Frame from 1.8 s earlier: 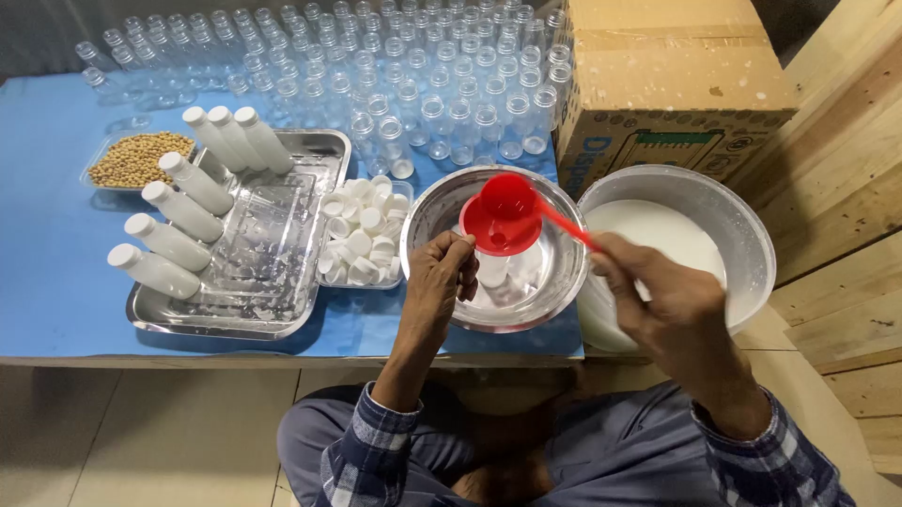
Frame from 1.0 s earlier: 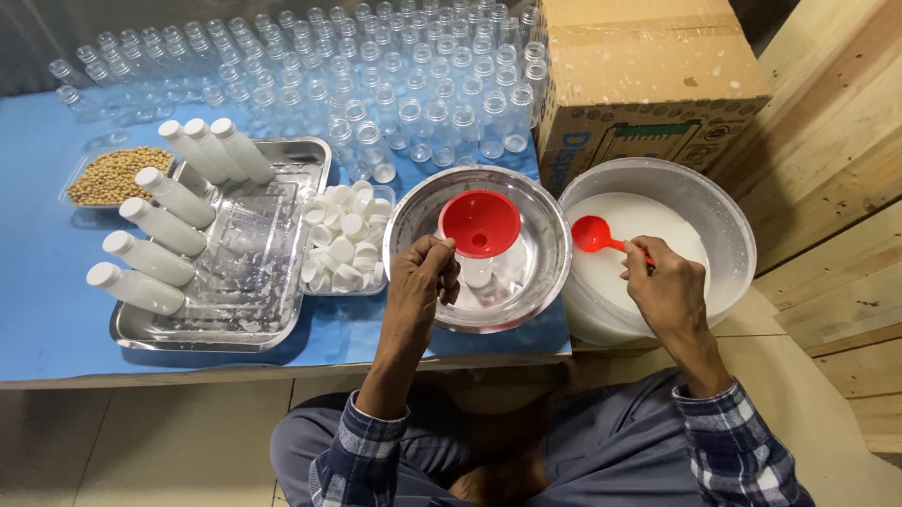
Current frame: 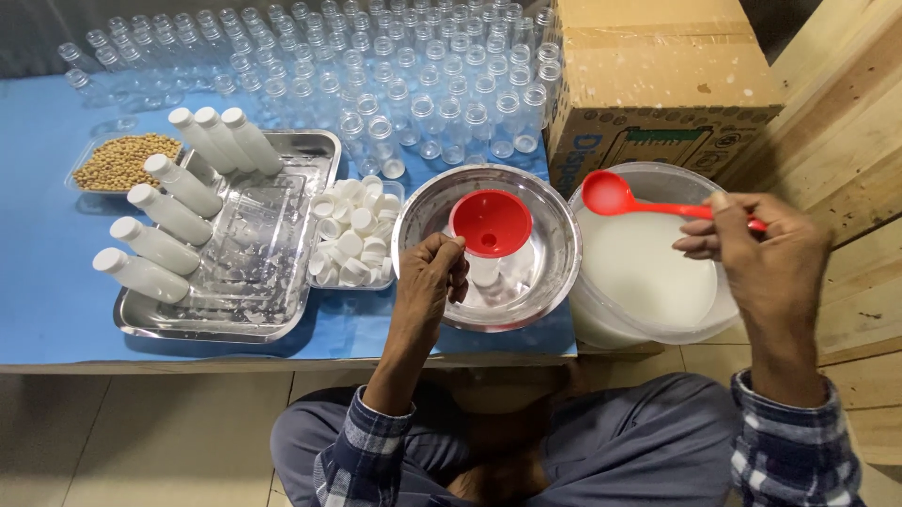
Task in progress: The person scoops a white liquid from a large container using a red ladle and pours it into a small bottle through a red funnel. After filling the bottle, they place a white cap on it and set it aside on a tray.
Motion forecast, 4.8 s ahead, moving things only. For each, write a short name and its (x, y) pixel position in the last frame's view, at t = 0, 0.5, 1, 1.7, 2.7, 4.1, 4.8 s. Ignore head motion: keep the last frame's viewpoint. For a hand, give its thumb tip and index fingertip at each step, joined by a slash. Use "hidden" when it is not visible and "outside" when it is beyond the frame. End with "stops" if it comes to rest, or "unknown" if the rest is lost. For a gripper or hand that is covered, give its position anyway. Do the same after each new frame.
red plastic ladle: (631, 203) (519, 210) (554, 194) (611, 234) (607, 250) (516, 220) (617, 224)
right hand: (716, 194)/(701, 204) (570, 252)/(573, 230) (616, 252)/(621, 229) (647, 239)/(644, 244) (637, 249)/(634, 254) (566, 265)/(566, 242) (666, 232)/(661, 232)

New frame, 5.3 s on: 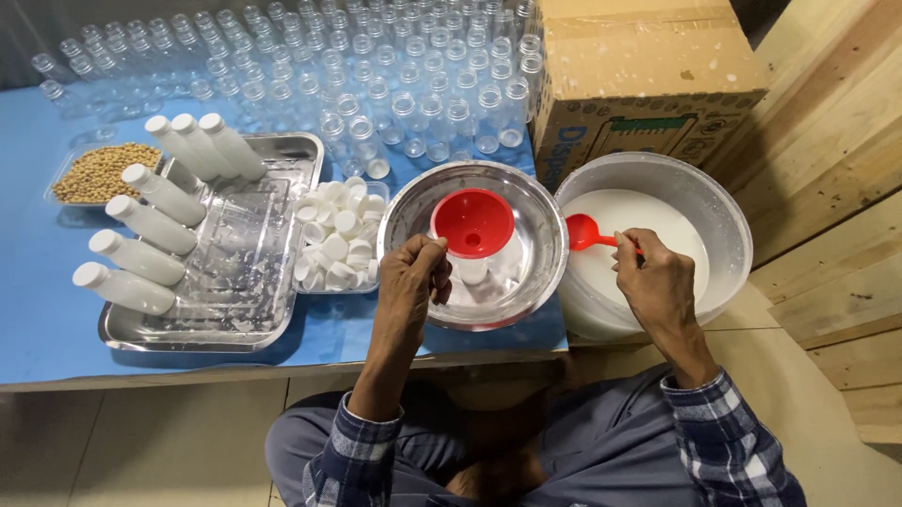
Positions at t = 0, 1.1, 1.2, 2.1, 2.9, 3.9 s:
red plastic ladle: (593, 237) (546, 189) (515, 193) (606, 190) (595, 232) (596, 237)
right hand: (620, 236)/(619, 242) (645, 185)/(629, 195) (596, 216)/(589, 203) (669, 216)/(661, 213) (624, 226)/(625, 237) (637, 228)/(634, 235)

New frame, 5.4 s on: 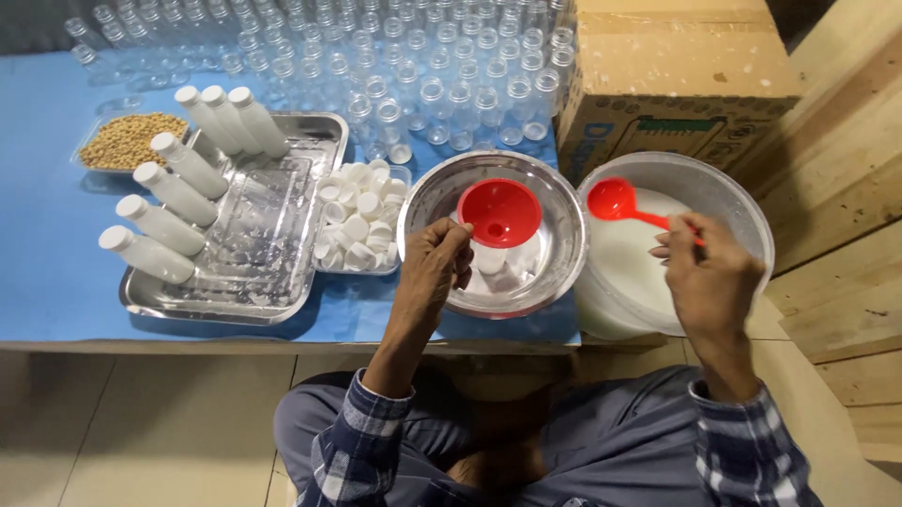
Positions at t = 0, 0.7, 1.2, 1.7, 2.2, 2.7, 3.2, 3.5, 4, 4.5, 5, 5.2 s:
red plastic ladle: (629, 210) (620, 230) (621, 231) (618, 231) (645, 180) (522, 206) (650, 192) (630, 227) (624, 228) (623, 229) (646, 195) (616, 171)
right hand: (678, 219)/(672, 219) (646, 229)/(647, 237) (645, 230)/(646, 237) (647, 229)/(647, 238) (742, 172)/(728, 186) (569, 255)/(569, 232) (705, 210)/(694, 211) (659, 226)/(660, 235) (650, 228)/(651, 235) (649, 228)/(651, 236) (721, 192)/(710, 203) (717, 161)/(703, 176)

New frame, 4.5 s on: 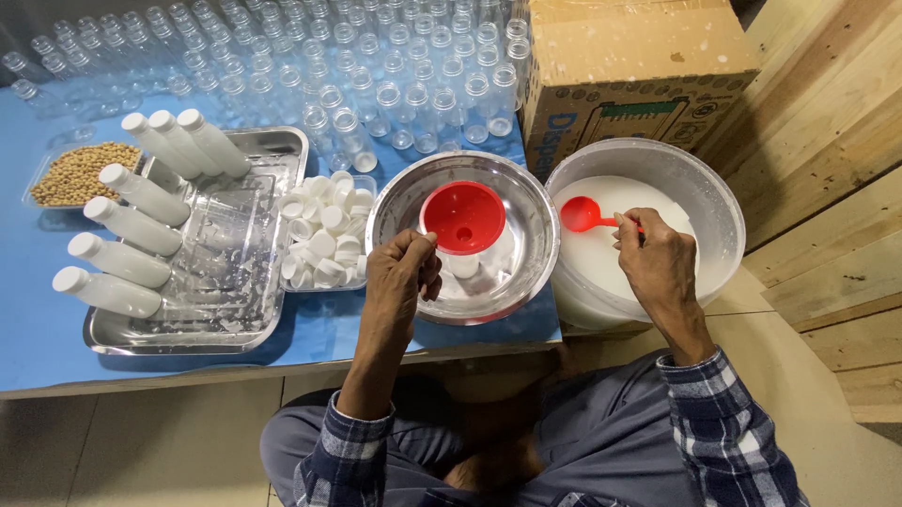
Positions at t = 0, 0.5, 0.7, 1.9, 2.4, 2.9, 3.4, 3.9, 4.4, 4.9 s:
red plastic ladle: (593, 218) (609, 184) (571, 165) (598, 215) (594, 220) (594, 219) (598, 213) (543, 165) (477, 205) (594, 188)
right hand: (619, 215)/(621, 223) (681, 175)/(672, 187) (668, 148)/(657, 163) (628, 217)/(627, 221) (618, 219)/(620, 224) (617, 220)/(621, 225) (640, 211)/(637, 218) (638, 167)/(635, 168) (535, 261)/(524, 244) (643, 213)/(643, 204)

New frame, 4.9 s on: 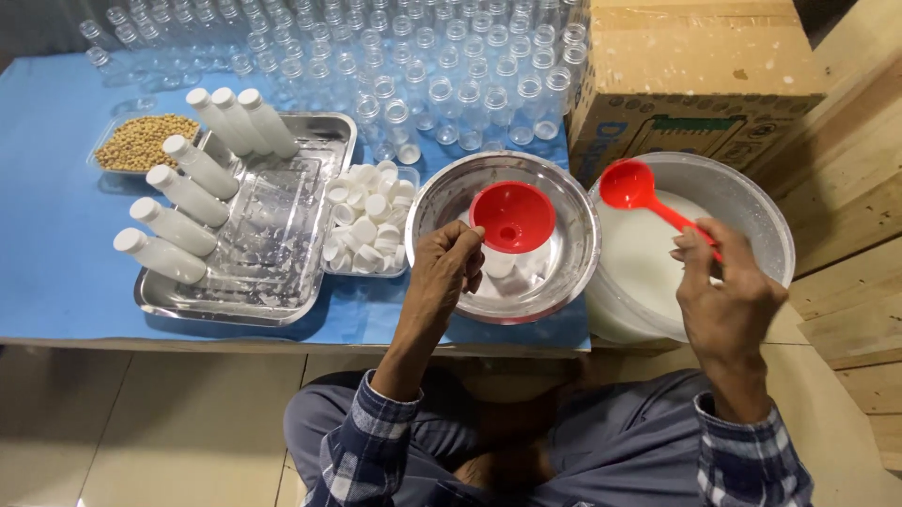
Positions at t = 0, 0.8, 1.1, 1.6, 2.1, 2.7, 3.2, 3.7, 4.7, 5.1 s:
red plastic ladle: (647, 199) (628, 231) (628, 230) (633, 228) (636, 188) (541, 213) (637, 225) (631, 233) (646, 200) (567, 189)
right hand: (697, 228)/(698, 220) (648, 235)/(655, 239) (647, 234)/(654, 237) (651, 235)/(658, 238) (734, 193)/(720, 206) (582, 286)/(583, 257) (669, 233)/(674, 234) (649, 239)/(658, 242) (727, 204)/(717, 213) (641, 226)/(646, 207)

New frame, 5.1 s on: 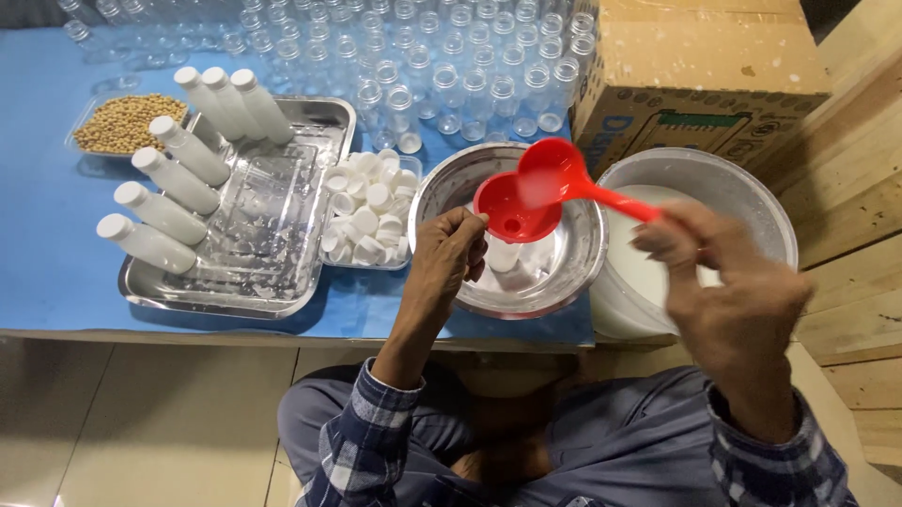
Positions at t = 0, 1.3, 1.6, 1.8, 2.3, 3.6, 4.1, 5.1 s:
red plastic ladle: (579, 184) (630, 219) (625, 224) (624, 225) (629, 225) (542, 213) (660, 193) (633, 232)
right hand: (654, 224)/(660, 204) (660, 221)/(666, 226) (647, 225)/(654, 232) (645, 226)/(652, 234) (650, 226)/(656, 233) (587, 274)/(581, 253) (720, 225)/(717, 221) (655, 235)/(661, 241)

